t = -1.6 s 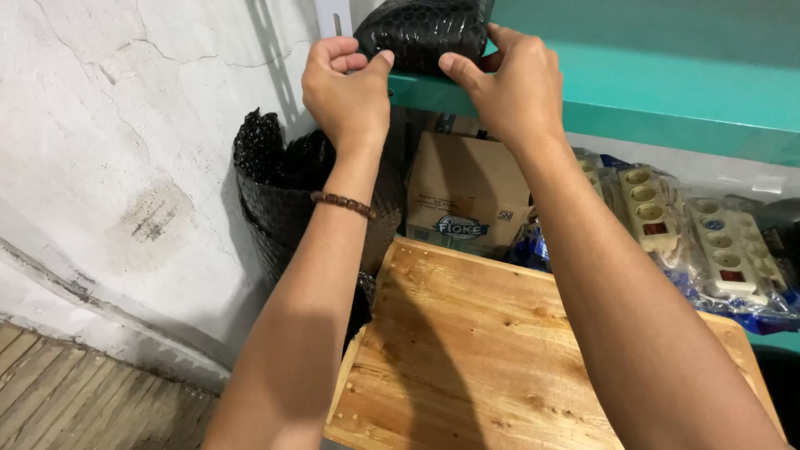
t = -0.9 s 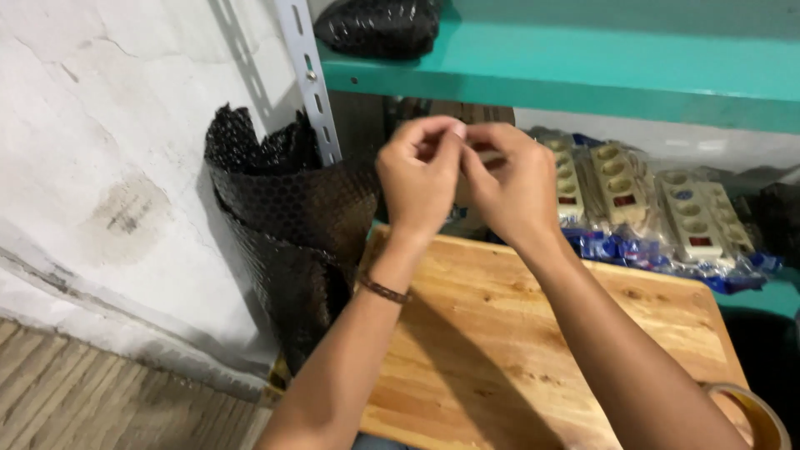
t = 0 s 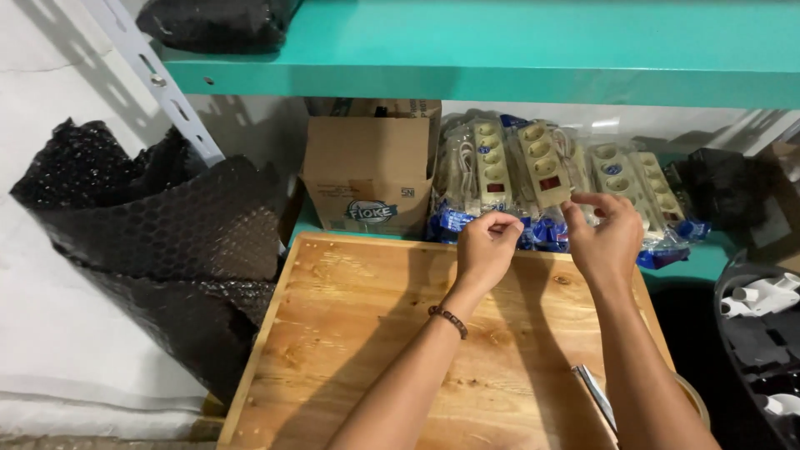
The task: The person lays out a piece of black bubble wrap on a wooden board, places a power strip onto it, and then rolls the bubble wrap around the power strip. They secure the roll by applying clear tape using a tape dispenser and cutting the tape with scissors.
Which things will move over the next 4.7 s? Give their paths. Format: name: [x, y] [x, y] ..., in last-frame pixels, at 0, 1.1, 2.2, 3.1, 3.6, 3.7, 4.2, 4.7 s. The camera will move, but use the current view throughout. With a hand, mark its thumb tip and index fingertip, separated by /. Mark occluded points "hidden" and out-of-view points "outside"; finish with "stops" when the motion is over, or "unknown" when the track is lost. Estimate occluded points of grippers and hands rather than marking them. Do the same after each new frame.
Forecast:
black bubble wrap sheet: [181, 319] [201, 314] [203, 368] [53, 336] [250, 396] [270, 399] [377, 406] [434, 377]
left hand: [522, 227]/[520, 224] [162, 331]/[157, 330] [111, 312]/[117, 322] [76, 345]/[80, 356] [75, 359]/[49, 315] [97, 353]/[26, 269] [253, 349]/[244, 279] [318, 234]/[312, 223]
right hand: [566, 207]/[574, 199] [233, 315]/[237, 284] [162, 316]/[142, 290] [156, 418]/[142, 298] [290, 298]/[267, 273] [318, 290]/[299, 266] [464, 243]/[469, 262] [595, 205]/[628, 235]

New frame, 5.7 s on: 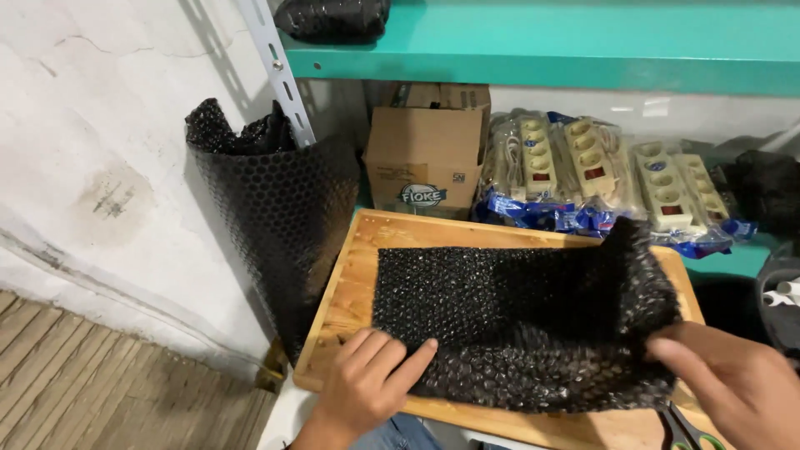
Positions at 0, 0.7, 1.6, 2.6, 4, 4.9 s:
black bubble wrap sheet: [519, 325] [514, 327] [504, 324] [485, 321] [476, 321] [484, 324]
left hand: [404, 352]/[433, 344] [425, 314]/[416, 297] [445, 321]/[421, 261] [415, 317]/[401, 256] [618, 421]/[608, 422] [476, 300]/[458, 260]
right hand: [659, 341]/[652, 366] [601, 365]/[613, 361] [501, 308]/[529, 269] [595, 296]/[640, 296] [599, 292]/[620, 269] [547, 303]/[562, 264]

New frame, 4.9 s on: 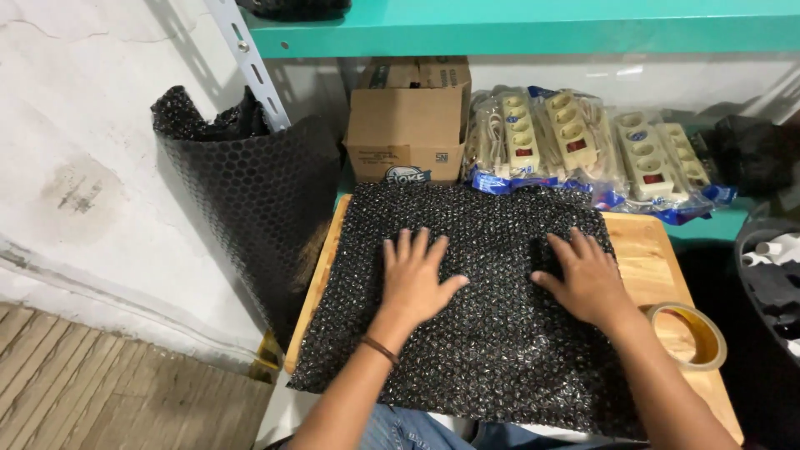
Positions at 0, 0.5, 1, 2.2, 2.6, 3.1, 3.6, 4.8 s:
black bubble wrap sheet: [475, 304] [482, 298] [472, 286] [482, 248] stops
bagged cream power strip with blue sticker: [514, 135] [514, 135] [514, 135] [512, 128] [513, 131] [513, 141] [510, 158] [481, 292]
left hand: [463, 279]/[443, 241] [429, 261]/[406, 234] [448, 218]/[444, 201] [492, 165]/[488, 154] [493, 176]/[488, 159] [492, 174]/[479, 168] [468, 167]/[469, 175] [414, 257]/[399, 253]
right hand: [534, 278]/[548, 238] [533, 278]/[548, 247] [539, 181]/[557, 170] [533, 148]/[548, 167] [531, 144]/[543, 161] [525, 164]/[535, 173] [533, 180]/[540, 183] [543, 271]/[533, 248]

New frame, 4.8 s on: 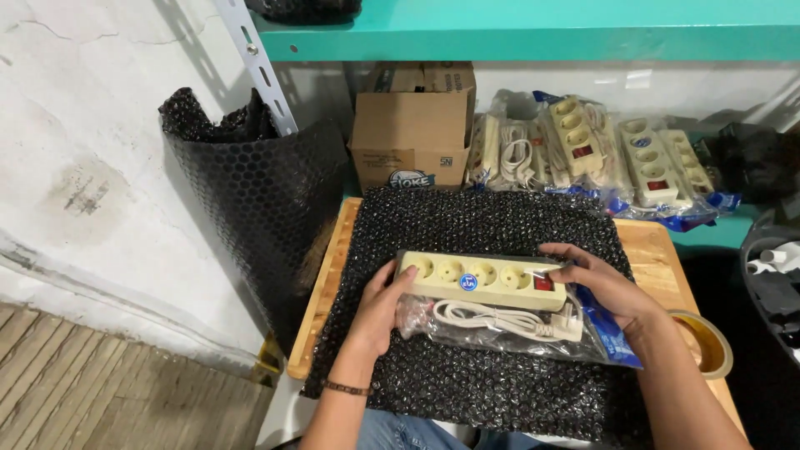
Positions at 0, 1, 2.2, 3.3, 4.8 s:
black bubble wrap sheet: [481, 238] [481, 238] [478, 268] [478, 266] [483, 271]
bagged cream power strip with blue sticker: [488, 297] [485, 330] [481, 331] [490, 328] [482, 324]
left hand: [421, 261]/[404, 257] [416, 308]/[403, 291] [420, 366]/[410, 358] [419, 374]/[423, 363] [418, 357]/[420, 355]
right hand: [551, 278]/[540, 254] [540, 310]/[536, 286] [576, 294]/[563, 279] [421, 354]/[409, 304] outside/[492, 417]

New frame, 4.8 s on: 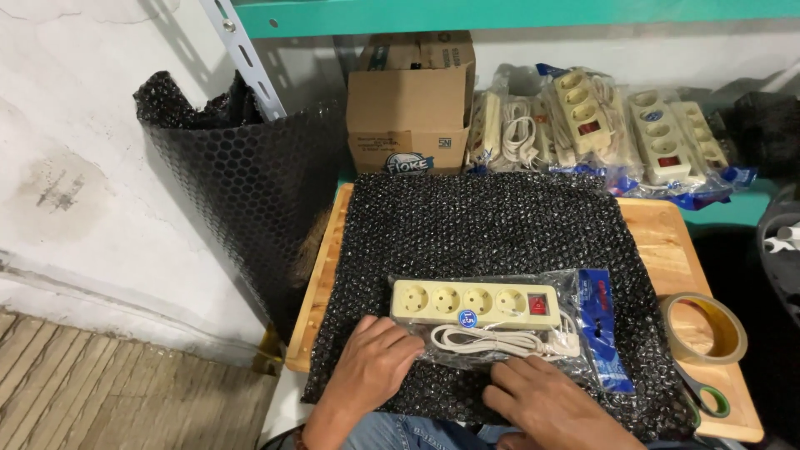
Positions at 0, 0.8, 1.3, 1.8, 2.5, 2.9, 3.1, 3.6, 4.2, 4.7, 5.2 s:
bagged cream power strip with blue sticker: [485, 319] [485, 319] [485, 319] [485, 319] [472, 294] [471, 284] [470, 281] [466, 277] [463, 274] [458, 269] [471, 269]
left hand: [419, 349]/[420, 347] [422, 350]/[423, 348] [417, 356]/[432, 341] [417, 340]/[417, 335] [421, 312]/[422, 302] [424, 295]/[383, 305] [416, 293]/[418, 297] [413, 292]/[414, 289] [410, 287]/[409, 291] [382, 274]/[391, 268] [454, 284]/[448, 253]
right hand: [506, 442]/[495, 409] [506, 407]/[494, 394] [507, 341]/[505, 330] [531, 353]/[539, 346] [536, 309]/[543, 309] [535, 297]/[544, 300] [531, 290]/[536, 291] [536, 282]/[537, 286] [531, 274]/[533, 281] [525, 276]/[533, 282] [525, 278]/[533, 283]

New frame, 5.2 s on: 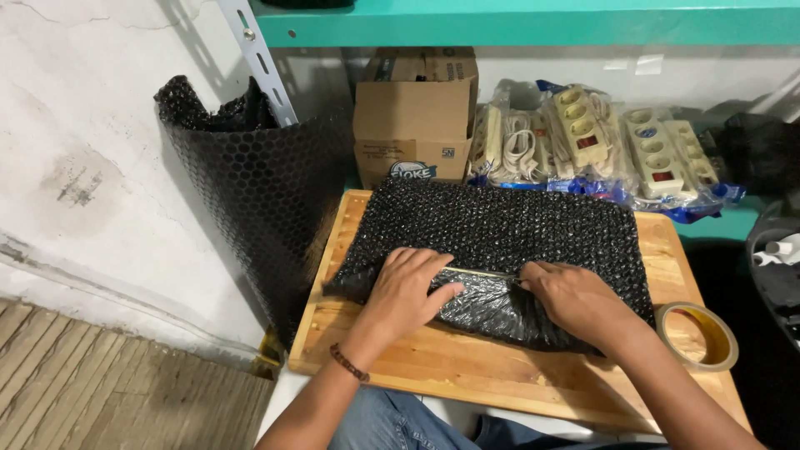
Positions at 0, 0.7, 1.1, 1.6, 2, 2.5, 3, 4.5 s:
left hand: [458, 288]/[452, 258] [450, 288]/[437, 275] [445, 279]/[435, 278] [452, 274]/[432, 279] [451, 276]/[435, 277] [452, 273]/[437, 277] [452, 290]/[445, 282] [427, 290]/[421, 274]
right hand: [526, 283]/[533, 289] [527, 282]/[533, 287] [529, 284]/[534, 284] [518, 316]/[505, 307] [493, 342]/[486, 295] [488, 329]/[482, 283] [493, 326]/[487, 296] [529, 284]/[541, 276]

